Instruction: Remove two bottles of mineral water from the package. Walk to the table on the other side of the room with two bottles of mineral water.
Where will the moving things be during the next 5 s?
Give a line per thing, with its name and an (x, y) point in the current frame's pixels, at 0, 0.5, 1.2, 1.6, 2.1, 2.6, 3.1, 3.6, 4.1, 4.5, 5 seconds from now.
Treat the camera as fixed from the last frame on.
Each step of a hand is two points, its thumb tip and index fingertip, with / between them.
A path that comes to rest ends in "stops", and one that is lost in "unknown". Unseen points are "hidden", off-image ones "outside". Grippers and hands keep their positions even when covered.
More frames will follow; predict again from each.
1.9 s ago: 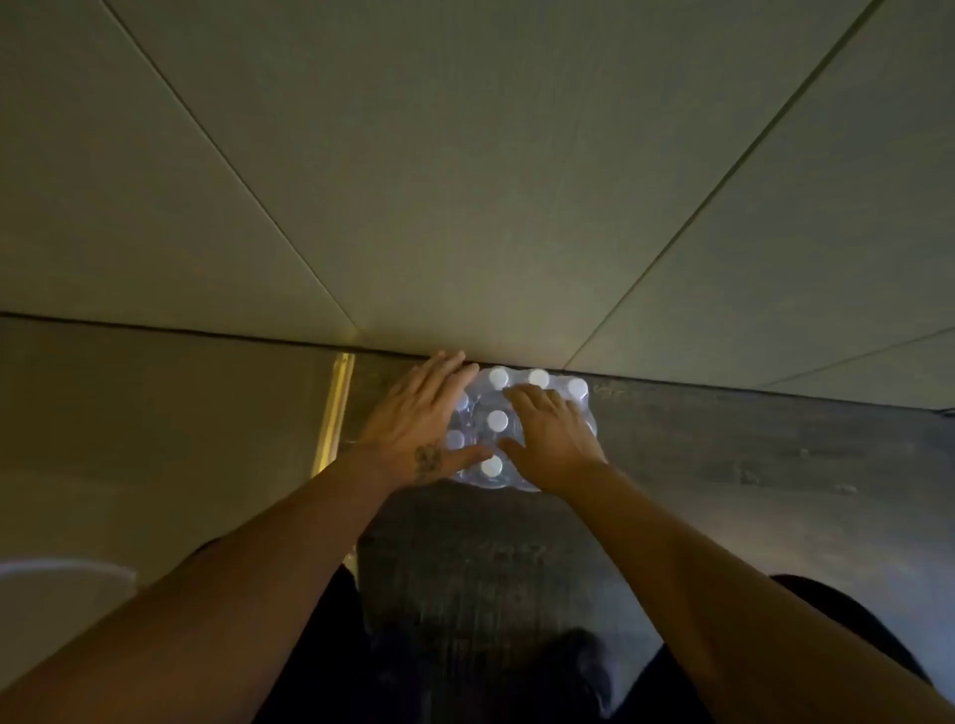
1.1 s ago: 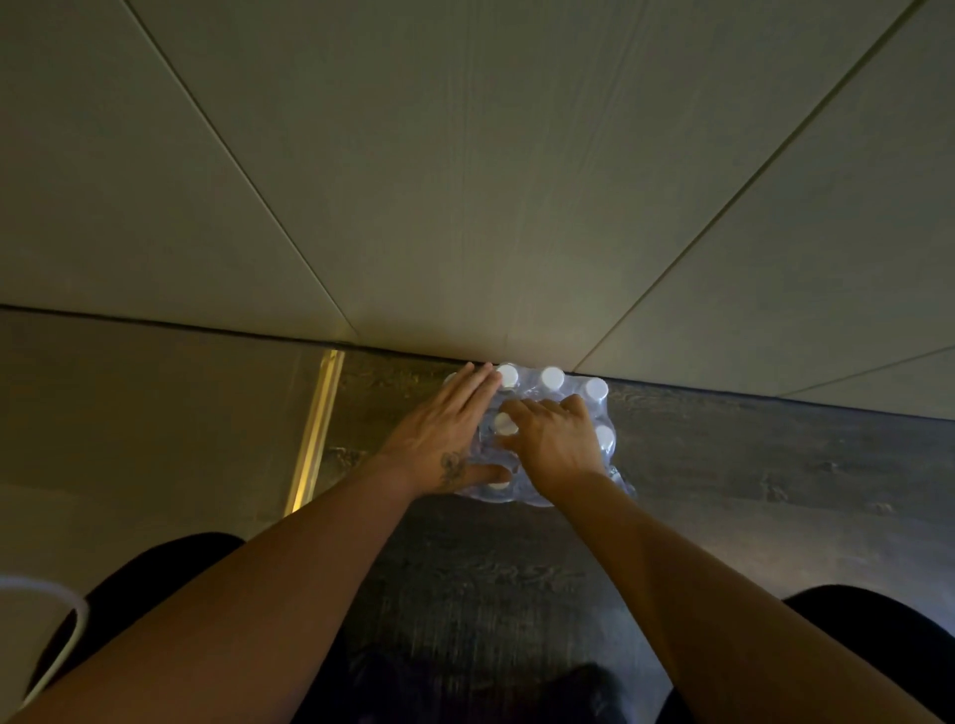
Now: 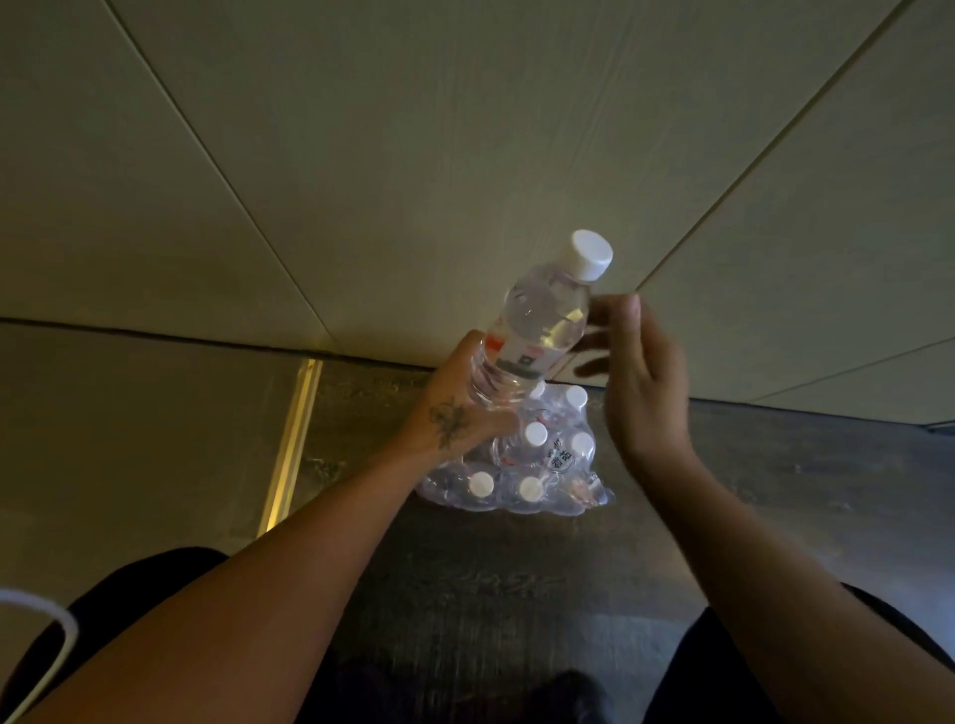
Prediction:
clear water bottle with red-white label: (531, 331) (522, 318) (511, 327) (508, 324) (519, 320) (525, 320) (531, 321) (530, 331) hidden hidden hidden
clear water bottle with red-white label: (533, 440) (522, 441) (556, 394) (561, 357) (565, 350) (572, 359) (601, 365) (786, 334) hidden hidden hidden
left hand: (535, 420)/(518, 349) (521, 408)/(513, 337) (526, 402)/(503, 338) (513, 411)/(503, 342) (529, 404)/(507, 338) (533, 405)/(517, 339) (546, 429)/(524, 352) (588, 556)/(518, 432) unknown
right hand: (623, 304)/(577, 319) (525, 456)/(528, 415) (571, 381)/(588, 357) (578, 341)/(595, 308) (564, 338)/(582, 299) (519, 399)/(533, 363) (535, 424)/(559, 374) (690, 478)/(669, 394) unknown

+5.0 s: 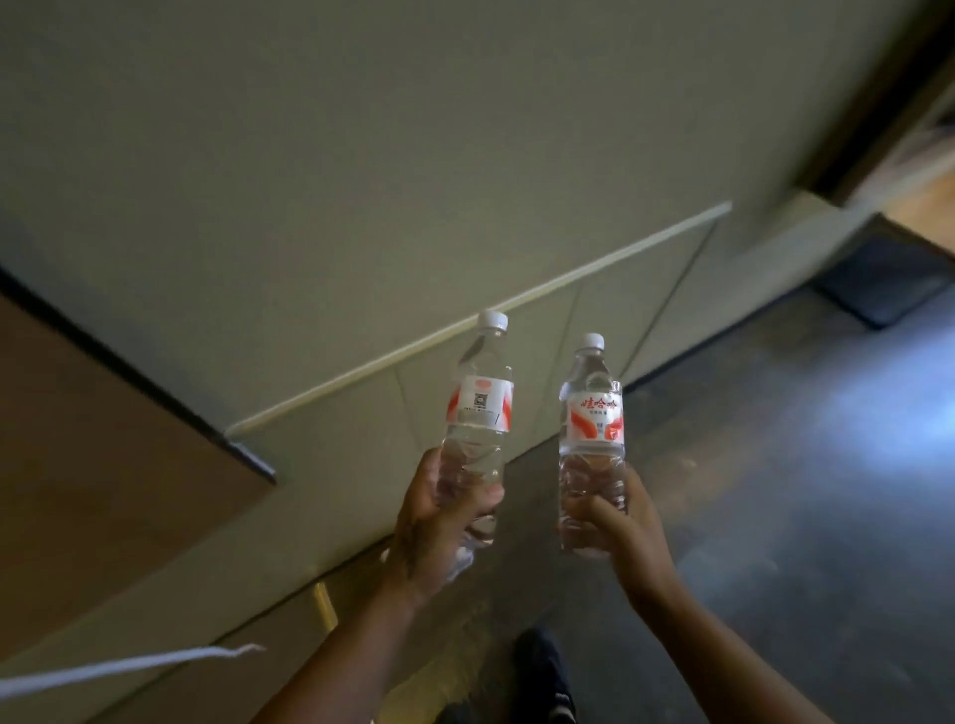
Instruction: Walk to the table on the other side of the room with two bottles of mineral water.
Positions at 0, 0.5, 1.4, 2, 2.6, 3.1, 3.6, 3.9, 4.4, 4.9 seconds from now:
clear water bottle with red-white label: (476, 428) (760, 523) outside outside outside outside outside outside outside outside
clear water bottle with red-white label: (592, 442) outside outside outside outside outside outside outside outside outside
left hand: (500, 499)/(482, 455) (742, 613)/(738, 564) outside outside outside outside outside outside outside outside
right hand: (574, 506)/(577, 472) outside/(897, 678) outside outside outside outside outside outside outside outside

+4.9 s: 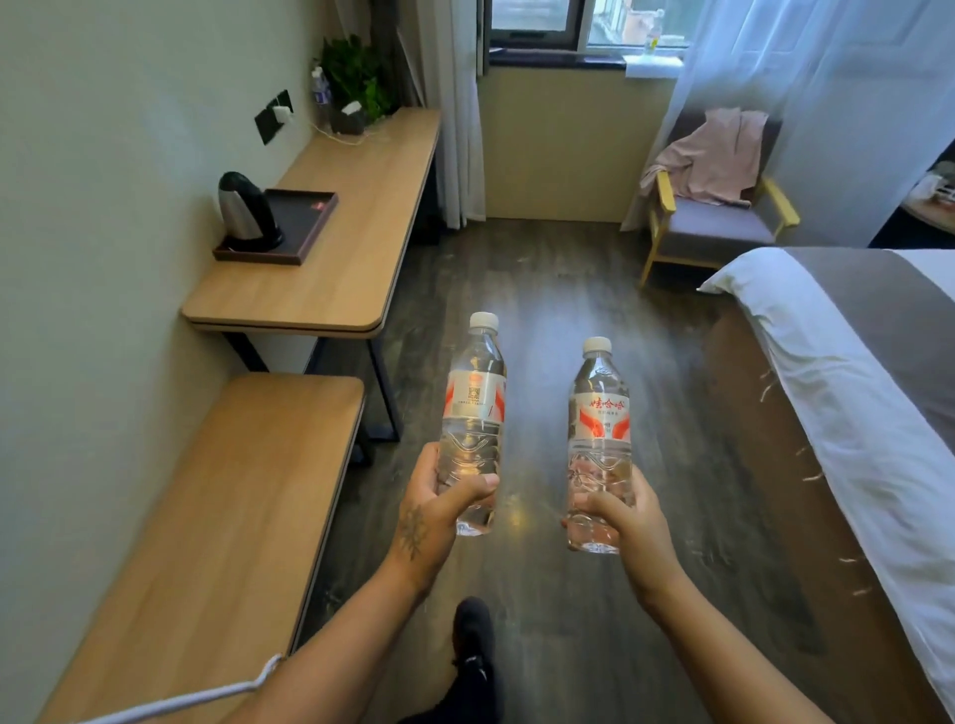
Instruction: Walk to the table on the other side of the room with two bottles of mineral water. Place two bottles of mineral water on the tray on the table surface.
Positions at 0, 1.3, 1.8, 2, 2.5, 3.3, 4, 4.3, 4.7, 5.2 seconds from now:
clear water bottle with red-white label: (473, 422) (494, 114) (487, 75) (484, 64) (484, 52) (400, 60) (330, 92) (290, 88) (260, 86) (240, 134)
clear water bottle with red-white label: (598, 443) (546, 127) (530, 84) (527, 72) (528, 60) (437, 64) (355, 93) (315, 85) (282, 94) (255, 113)
left hand: (491, 481)/(474, 447) (505, 123)/(493, 136) (495, 82)/(487, 93) (490, 71)/(483, 82) (492, 60)/(485, 69) (423, 65)/(405, 76) (355, 95)/(341, 103) (316, 89)/(299, 100) (277, 83)/(268, 95) (268, 136)/(241, 137)
right hand: (580, 500)/(585, 463) (538, 140)/(542, 144) (519, 92)/(526, 103) (515, 80)/(522, 90) (519, 65)/(525, 79) (448, 69)/(436, 82) (374, 101)/(362, 108) (323, 86)/(321, 101) (296, 94)/(286, 107) (271, 118)/(258, 122)

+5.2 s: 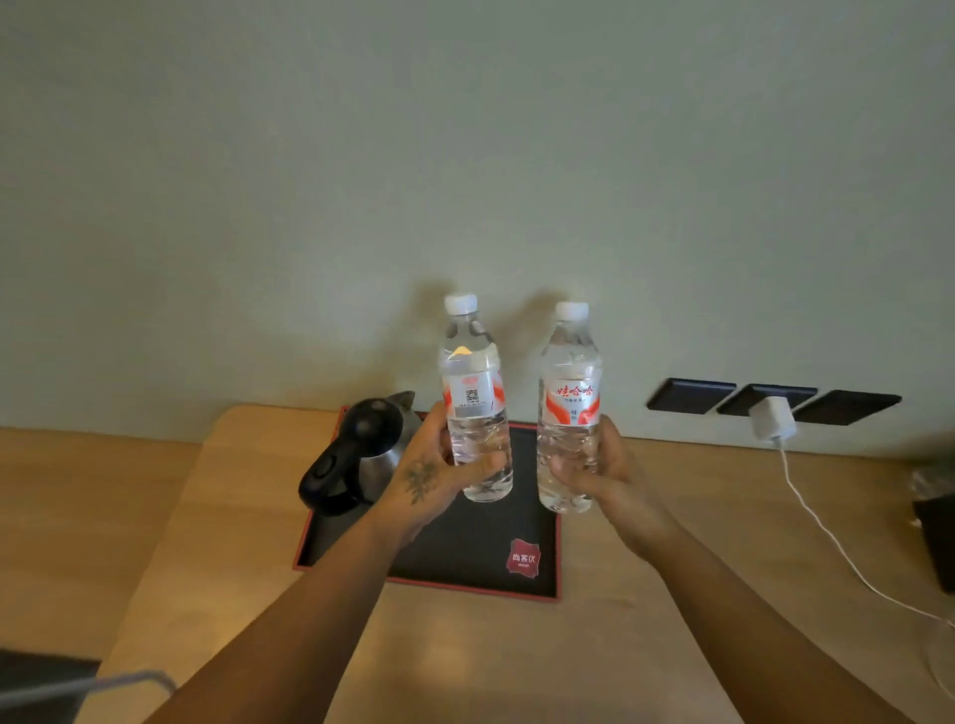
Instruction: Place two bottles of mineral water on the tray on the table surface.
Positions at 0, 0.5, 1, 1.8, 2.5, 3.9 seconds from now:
clear water bottle with red-white label: (475, 403) (504, 416) (503, 431) (506, 425) (503, 433) (508, 433)
clear water bottle with red-white label: (569, 411) (555, 422) (552, 439) (546, 428) (546, 438) (548, 440)
left hand: (501, 464)/(479, 404) (505, 459)/(495, 409) (512, 462)/(502, 412) (505, 444)/(496, 398) (499, 400)/(524, 394) (515, 408)/(510, 389)
right hand: (550, 462)/(561, 420) (532, 459)/(549, 406) (531, 463)/(551, 420) (548, 452)/(571, 392) (556, 410)/(546, 390) (561, 410)/(552, 391)

